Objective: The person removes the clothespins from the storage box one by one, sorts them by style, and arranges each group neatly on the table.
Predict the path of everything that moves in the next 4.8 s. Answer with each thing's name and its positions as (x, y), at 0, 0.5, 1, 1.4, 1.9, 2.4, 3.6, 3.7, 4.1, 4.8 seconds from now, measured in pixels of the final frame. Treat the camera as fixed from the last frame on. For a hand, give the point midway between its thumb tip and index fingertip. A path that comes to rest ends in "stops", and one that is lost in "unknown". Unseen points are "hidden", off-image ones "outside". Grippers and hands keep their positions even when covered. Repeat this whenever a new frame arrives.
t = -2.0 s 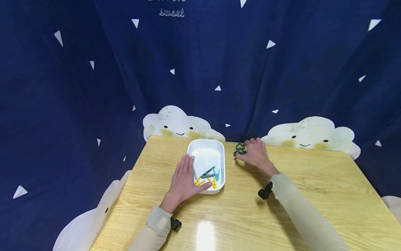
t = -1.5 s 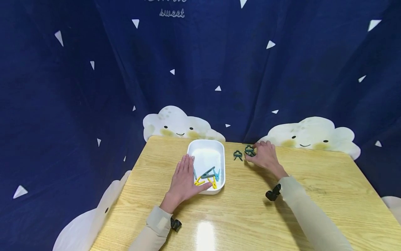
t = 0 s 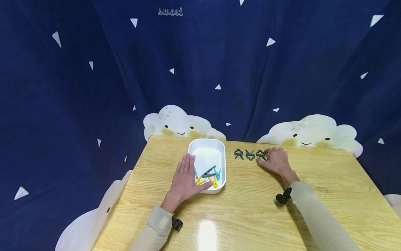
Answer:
pale blue A-shaped clothespin: (195, 174) (195, 174) (195, 174) (195, 174) (195, 174) (195, 169) (200, 167) stops
right hand: (263, 157) (263, 156) (247, 154) (225, 156) (202, 164) (198, 173) (208, 170) (209, 170) (203, 169) (199, 168)

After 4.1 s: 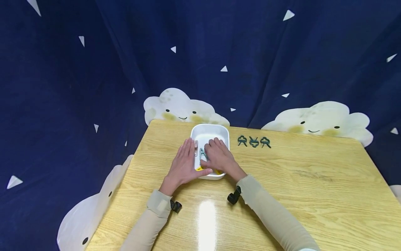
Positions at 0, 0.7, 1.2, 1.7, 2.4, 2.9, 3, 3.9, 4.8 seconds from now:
pale blue A-shaped clothespin: (203, 154) (203, 153) (204, 154) (205, 154) (207, 152) (217, 148) (219, 148) (236, 146) (243, 153)
right hand: (206, 157) (201, 156) (202, 157) (204, 158) (207, 154) (217, 151) (219, 150) (236, 149) (243, 155)

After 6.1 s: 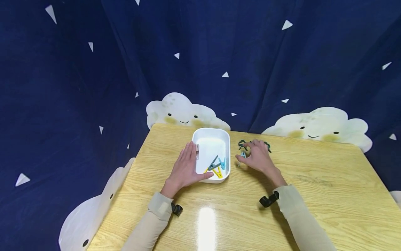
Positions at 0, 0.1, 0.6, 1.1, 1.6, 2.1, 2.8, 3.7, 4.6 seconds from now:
right hand: (241, 151) (239, 150) (221, 150) (207, 158) (201, 154) (204, 156) (207, 160) (198, 158) (200, 160)

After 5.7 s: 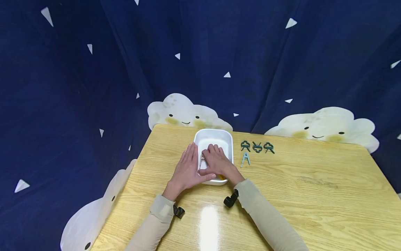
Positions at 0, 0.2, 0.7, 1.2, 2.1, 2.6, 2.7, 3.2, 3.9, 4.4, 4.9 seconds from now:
pale pink A-shaped clothespin: (202, 160) (203, 160) (204, 157) (212, 153) (237, 151) (249, 154) (251, 155) (259, 158) stops
right hand: (203, 165) (203, 165) (203, 160) (212, 157) (236, 153) (249, 156) (250, 156) (258, 160) (259, 163) (251, 156) (235, 153)

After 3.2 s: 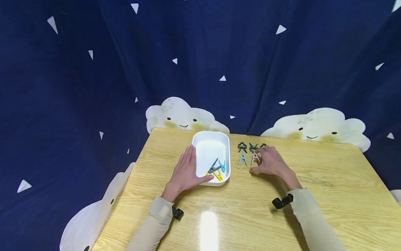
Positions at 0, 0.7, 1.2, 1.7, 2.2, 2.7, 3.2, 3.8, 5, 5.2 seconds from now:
dark teal A-shaped clothespin: (214, 167) (214, 167) (214, 167) (214, 167) (214, 167) (210, 161) (208, 159) stops
right hand: (254, 161) (256, 163) (247, 157) (232, 154) (217, 161) stops

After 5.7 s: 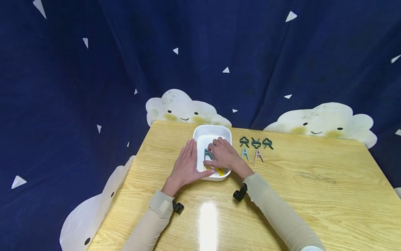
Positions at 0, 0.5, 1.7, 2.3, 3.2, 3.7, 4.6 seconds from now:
dark teal A-shaped clothespin: (207, 154) (208, 154) (209, 152) (222, 150) (248, 152) (267, 156) (270, 158)
right hand: (209, 157) (207, 156) (208, 155) (221, 153) (248, 154) (266, 157) (270, 158)

